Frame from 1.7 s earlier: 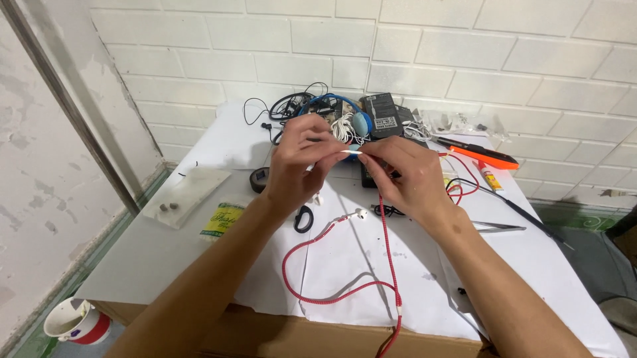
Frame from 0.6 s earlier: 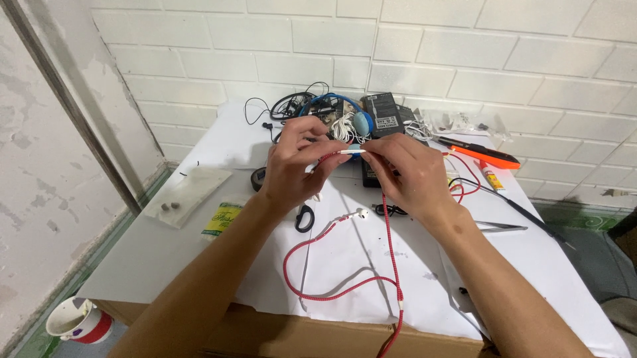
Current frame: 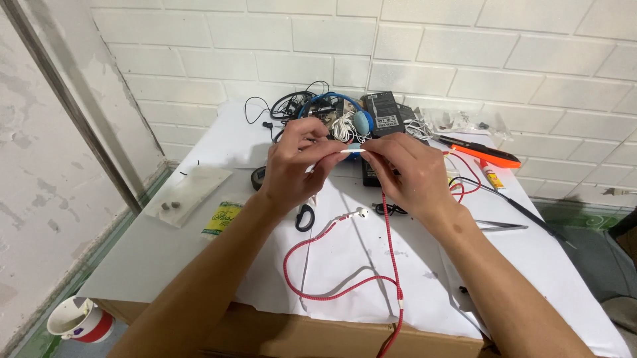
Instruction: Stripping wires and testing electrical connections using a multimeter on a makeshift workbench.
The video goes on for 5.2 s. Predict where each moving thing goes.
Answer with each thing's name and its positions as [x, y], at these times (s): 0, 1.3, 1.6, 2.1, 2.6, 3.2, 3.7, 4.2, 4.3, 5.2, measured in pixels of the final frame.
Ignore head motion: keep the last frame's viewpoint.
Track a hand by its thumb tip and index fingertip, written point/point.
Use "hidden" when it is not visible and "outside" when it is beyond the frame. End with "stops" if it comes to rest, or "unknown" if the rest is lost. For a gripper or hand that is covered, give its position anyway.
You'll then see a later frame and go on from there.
left hand: [343, 150]/[343, 145] [346, 163]/[352, 169] [349, 183]/[347, 184] [348, 185]/[348, 186] [351, 185]/[348, 181] [347, 183]/[339, 191] [343, 177]/[348, 171] [341, 174]/[345, 171] [341, 172]/[344, 170] [336, 171]/[343, 174]
right hand: [370, 149]/[364, 145] [366, 166]/[362, 171] [361, 180]/[364, 185] [353, 181]/[359, 177] [356, 178]/[361, 179] [358, 183]/[366, 188] [362, 173]/[367, 179] stops

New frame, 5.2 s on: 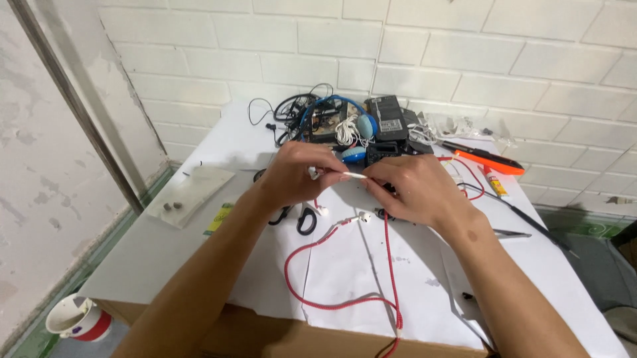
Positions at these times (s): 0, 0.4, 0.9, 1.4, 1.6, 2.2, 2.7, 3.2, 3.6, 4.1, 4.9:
left hand: [340, 174]/[347, 177] [342, 171]/[348, 175] [343, 171]/[349, 174] [346, 173]/[353, 175] [350, 172]/[354, 175] [349, 166]/[353, 172] [350, 172]/[357, 169] [348, 157]/[356, 152] [349, 155]/[353, 155] [351, 158]/[355, 155] [355, 156]/[360, 148]
right hand: [367, 180]/[372, 182] [368, 180]/[373, 183] [368, 180]/[376, 185] [370, 183]/[380, 188] [372, 182]/[377, 189] [371, 178]/[377, 182] [373, 165]/[364, 159] [369, 163]/[359, 155] [368, 165]/[361, 162] [370, 164]/[361, 173] [377, 156]/[368, 149]

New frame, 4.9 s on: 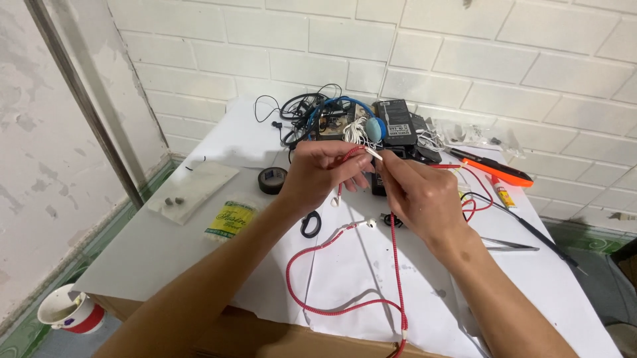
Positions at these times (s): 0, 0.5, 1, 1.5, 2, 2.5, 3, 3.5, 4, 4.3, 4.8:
red wired earphones with white inline remote: [394, 243] [394, 244] [394, 244] [389, 247] [399, 256] [393, 262] [395, 256] [383, 260] [371, 249] [381, 259] [372, 262]
light blue utility knife: [476, 310] [476, 310] [476, 310] [476, 310] [476, 310] [476, 310] [476, 310] [574, 354] [418, 179] [412, 189] [421, 209]
left hand: [366, 161]/[370, 153] [364, 161]/[370, 153] [360, 157]/[368, 154] [362, 165]/[362, 166] [331, 197]/[337, 182] [357, 193]/[360, 191] [366, 182]/[362, 200] [363, 188]/[365, 183] [361, 176]/[357, 185] [363, 182]/[362, 196] [371, 197]/[358, 210]
right hand: [388, 162]/[380, 154] [392, 165]/[379, 159] [385, 167]/[372, 161] [372, 171]/[368, 173] [383, 189]/[380, 201] [381, 189]/[378, 201] [605, 347]/[588, 307] outside/[584, 350] [421, 181]/[423, 171] [423, 190]/[423, 187] [438, 208]/[431, 209]

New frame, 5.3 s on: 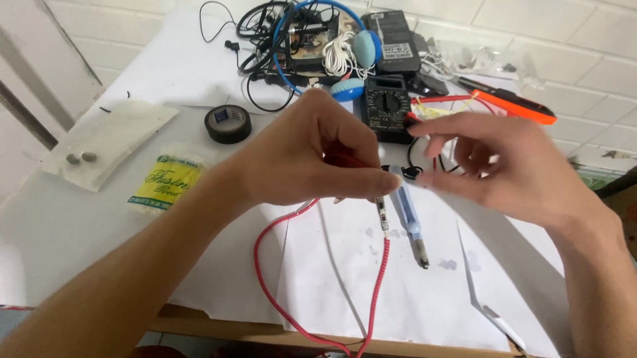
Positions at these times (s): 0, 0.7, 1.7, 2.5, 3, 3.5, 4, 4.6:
red wired earphones with white inline remote: [383, 264] [467, 250] [467, 264] [443, 281] [436, 287] [404, 258] [379, 264] [371, 259]
left hand: [392, 192]/[372, 201] [410, 209]/[407, 209] [395, 234]/[409, 227] [400, 233]/[406, 226] [410, 228]/[404, 222] [382, 209]/[375, 215] [363, 209]/[366, 212] [363, 204]/[373, 199]
right hand: [428, 184]/[415, 138] [471, 234]/[471, 242] [462, 252]/[458, 247] [451, 234]/[455, 233] [451, 227]/[445, 221] [528, 85]/[560, 42] outside/[553, 107] [540, 137]/[545, 132]

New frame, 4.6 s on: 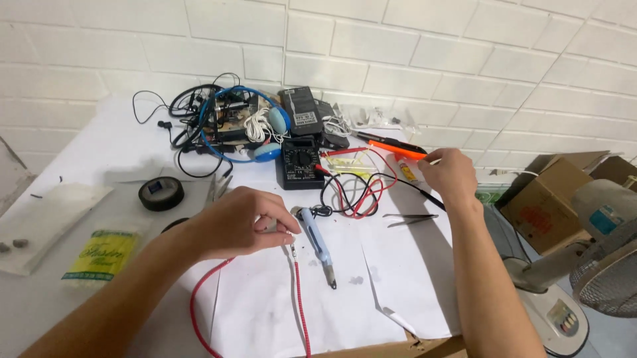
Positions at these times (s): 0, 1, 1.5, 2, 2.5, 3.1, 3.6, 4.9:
red wired earphones with white inline remote: [298, 284] [294, 292] [294, 288] [294, 290] [293, 290] [292, 303] stops
yellow cotton swab: hidden [352, 149] [303, 209] [292, 221] [299, 205] [298, 210] [290, 218] [291, 224]
left hand: [285, 240]/[294, 234] [289, 239]/[297, 236] [278, 224]/[287, 188] [274, 223]/[286, 187] [279, 220]/[287, 202] [288, 228]/[288, 229] [281, 229]/[289, 204] [277, 226]/[288, 198]
right hand: [426, 167]/[429, 163] [359, 148]/[354, 147] [311, 215]/[304, 199] [301, 228]/[294, 214] [304, 210]/[299, 198] [300, 214]/[295, 198] [293, 228]/[292, 211] [293, 231]/[288, 217]

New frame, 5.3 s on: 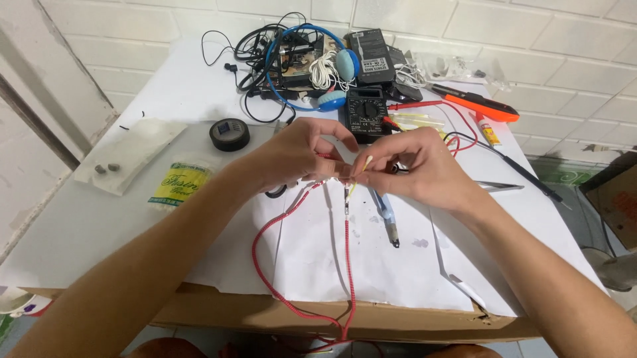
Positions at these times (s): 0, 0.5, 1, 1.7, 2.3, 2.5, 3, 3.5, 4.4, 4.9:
yellow cotton swab: [359, 177] [362, 163] [365, 167] [365, 170] [365, 178] [359, 191] [362, 187] [362, 166] [366, 157] [363, 171]
right hand: [360, 186]/[357, 171] [366, 171]/[360, 156] [368, 172]/[364, 159] [369, 176]/[364, 163] [368, 182]/[363, 171] [364, 194]/[356, 185] [364, 188]/[359, 182] [366, 171]/[361, 161] [375, 161]/[370, 153] [369, 176]/[362, 161]

